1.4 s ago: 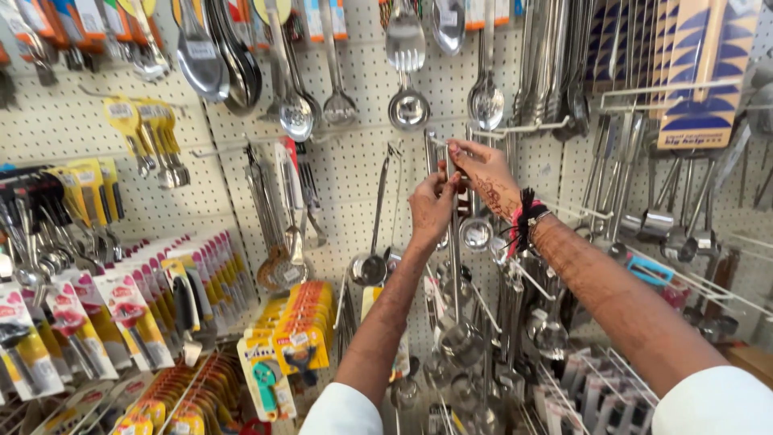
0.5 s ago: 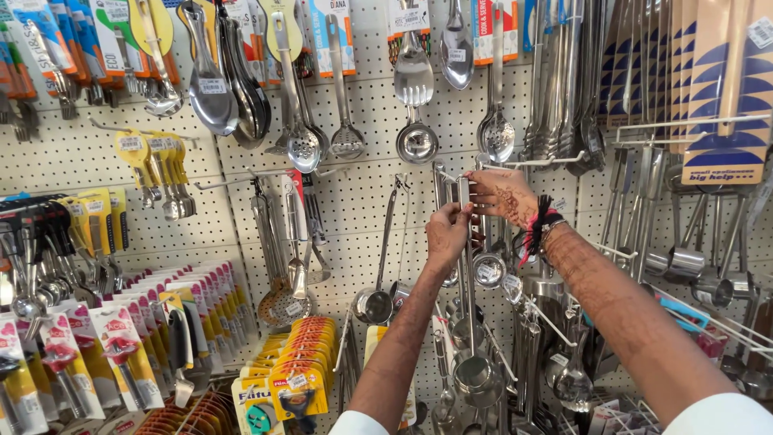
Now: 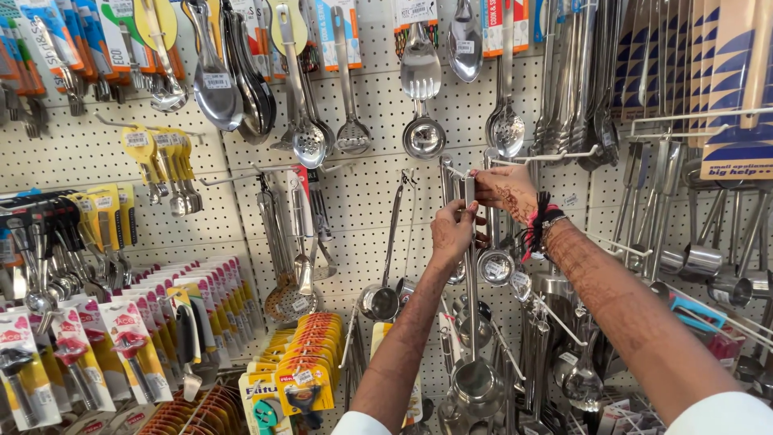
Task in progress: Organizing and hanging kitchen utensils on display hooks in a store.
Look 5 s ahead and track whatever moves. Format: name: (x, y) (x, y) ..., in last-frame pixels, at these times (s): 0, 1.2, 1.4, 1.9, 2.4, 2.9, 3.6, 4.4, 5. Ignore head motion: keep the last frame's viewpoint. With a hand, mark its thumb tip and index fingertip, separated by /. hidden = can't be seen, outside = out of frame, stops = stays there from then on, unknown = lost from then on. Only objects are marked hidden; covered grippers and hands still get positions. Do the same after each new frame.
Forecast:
long-handled steel cup ladle: (471, 294) (481, 275) (482, 281) (467, 288) hidden hidden hidden hidden hidden
left hand: (476, 202)/(477, 206) (478, 224)/(473, 214) (475, 238)/(472, 225) (422, 388)/(420, 375) outside outside outside outside outside
right hand: (474, 173)/(472, 179) (488, 247)/(478, 224) (489, 251)/(485, 234) (488, 327)/(487, 311) outside outside outside outside outside

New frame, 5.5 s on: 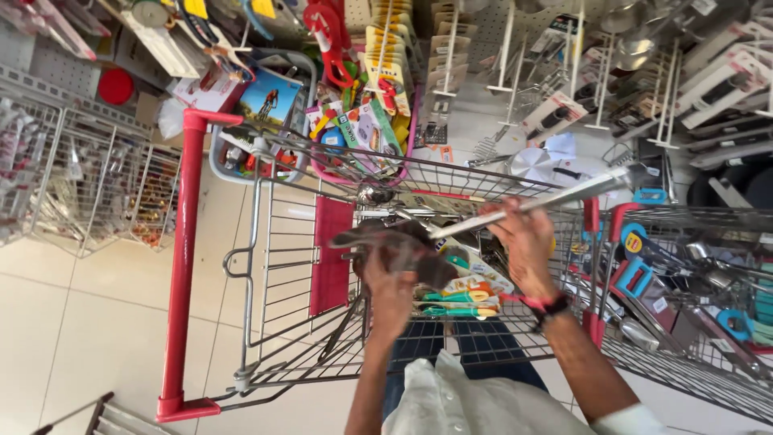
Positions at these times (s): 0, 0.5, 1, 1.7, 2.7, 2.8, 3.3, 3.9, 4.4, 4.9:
dark patterned cloth: (399, 251) (452, 256) (468, 280) (496, 281) (491, 248) (483, 251) (533, 240) (519, 136) (511, 177) (497, 270)
long steel spatula with hanging loop: (507, 213) (587, 274) (598, 256) (670, 226) (705, 264) (701, 250) (540, 206) (499, 225) (541, 222) (539, 215)
left hand: (399, 270)/(379, 250) (422, 220)/(423, 231) (452, 295)/(459, 275) (507, 315)/(534, 298) (511, 231)/(497, 239) (487, 227)/(485, 243) (556, 250)/(518, 204) (517, 87)/(499, 70) (491, 139)/(490, 123) (523, 215)/(529, 219)
right hand: (507, 204)/(503, 200) (582, 268)/(572, 260) (607, 246)/(604, 237) (574, 253)/(538, 239) (560, 274)/(532, 254) (551, 273)/(538, 256) (507, 304)/(507, 295) (495, 311)/(492, 308) (528, 241)/(506, 247) (528, 239)/(515, 239)

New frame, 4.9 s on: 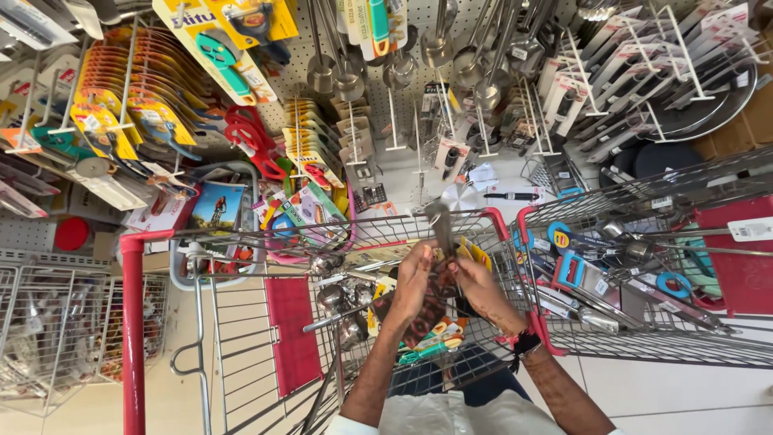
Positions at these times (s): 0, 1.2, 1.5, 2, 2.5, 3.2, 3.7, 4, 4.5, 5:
long steel spatula with hanging loop: (444, 245) (443, 293) (441, 288) (444, 271) (512, 130) outside outside outside outside outside
left hand: (427, 249)/(440, 250) (449, 259)/(453, 247) (446, 253)/(447, 242) (435, 222)/(443, 227) (517, 63)/(523, 74) outside outside outside outside outside
right hand: (451, 268)/(442, 271) (452, 244)/(450, 237) (450, 229)/(447, 225) (451, 212)/(449, 206) (548, 49)/(548, 34) outside outside outside outside outside

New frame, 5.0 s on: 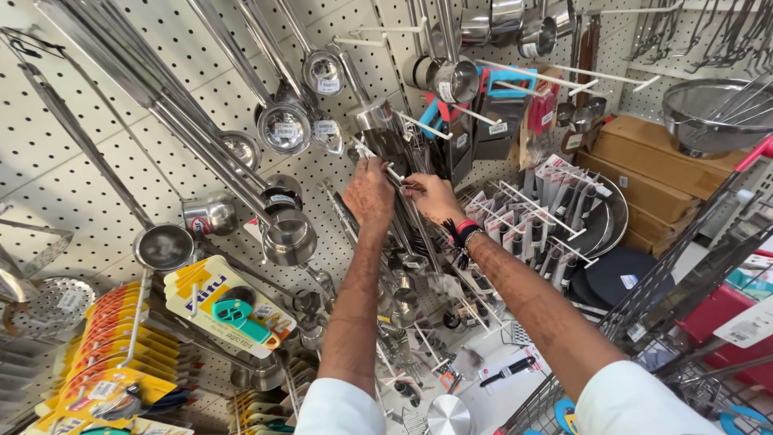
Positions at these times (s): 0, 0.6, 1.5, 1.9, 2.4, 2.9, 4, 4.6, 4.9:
left hand: (383, 166)/(379, 166) (384, 168)/(381, 164) outside outside outside outside outside outside outside
right hand: (412, 192)/(404, 180) (410, 190)/(405, 184) (426, 389)/(430, 377) outside outside outside outside outside outside

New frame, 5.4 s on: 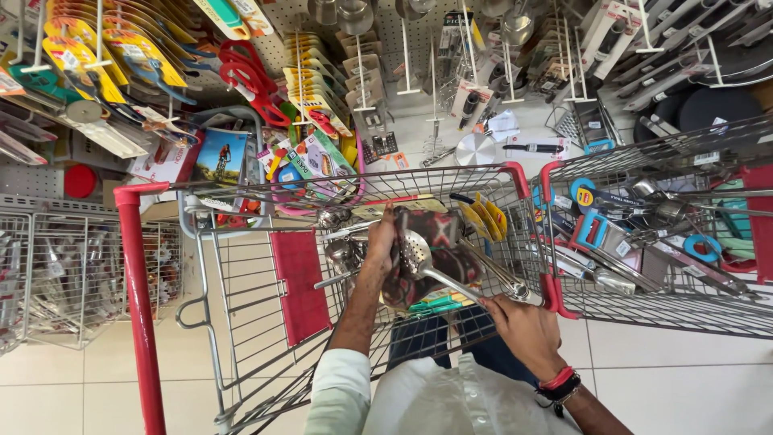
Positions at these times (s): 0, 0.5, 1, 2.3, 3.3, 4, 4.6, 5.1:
dark patterned cloth: (435, 251) (439, 243) (400, 224) (436, 228) (449, 252) (410, 273) (411, 258) (401, 243)
perforated steel skimmer: (449, 282) (440, 269) (428, 290) (419, 289) (473, 237) (462, 230) (438, 254) (435, 270)
left hand: (387, 203)/(393, 230) (380, 234)/(403, 225) (375, 226)/(394, 237) (431, 246)/(433, 229) (446, 276)/(438, 260) (402, 248)/(385, 241) (409, 238)/(376, 233) (401, 238)/(363, 229)
right hand: (486, 302)/(495, 306) (469, 292)/(476, 314) (450, 309)/(453, 335) (459, 271)/(459, 265) (520, 230)/(513, 232) (519, 254)/(518, 244) (473, 296)/(478, 271) (465, 307)/(463, 290)

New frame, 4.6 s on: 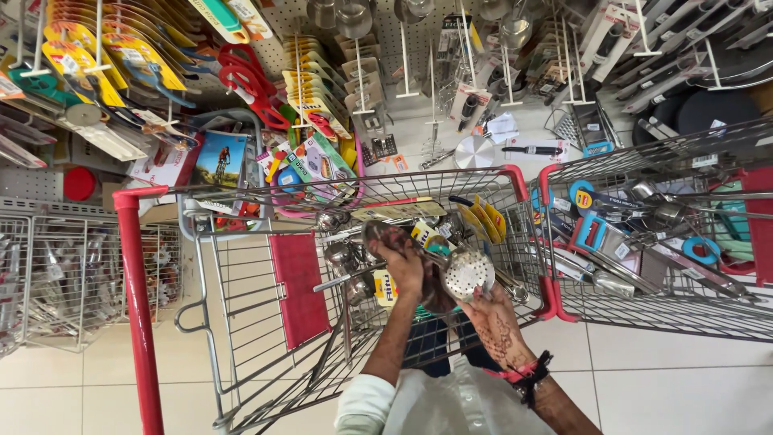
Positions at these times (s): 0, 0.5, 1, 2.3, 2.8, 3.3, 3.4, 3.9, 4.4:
dark patterned cloth: (411, 263) (400, 249) (411, 252) (392, 240) (412, 251) (396, 240) (394, 241) (387, 253) (391, 276)
perforated steel skimmer: (437, 260) (434, 276) (431, 264) (430, 272) (429, 283) (434, 296) (437, 301) (481, 276) (447, 268)
left hand: (408, 243)/(375, 239) (400, 243)/(362, 234) (429, 272)/(397, 251) (368, 214)/(357, 216) (417, 244)/(403, 243) (374, 214)/(375, 217) (364, 213)/(367, 216) (385, 234)/(359, 235) (437, 234)/(441, 233)
right hand: (473, 301)/(477, 275) (465, 313)/(463, 295) (453, 296)/(454, 277) (467, 303)/(466, 288) (452, 304)/(448, 298) (458, 322)/(457, 316) (462, 327)/(463, 321) (498, 314)/(495, 310) (471, 312)/(466, 300)

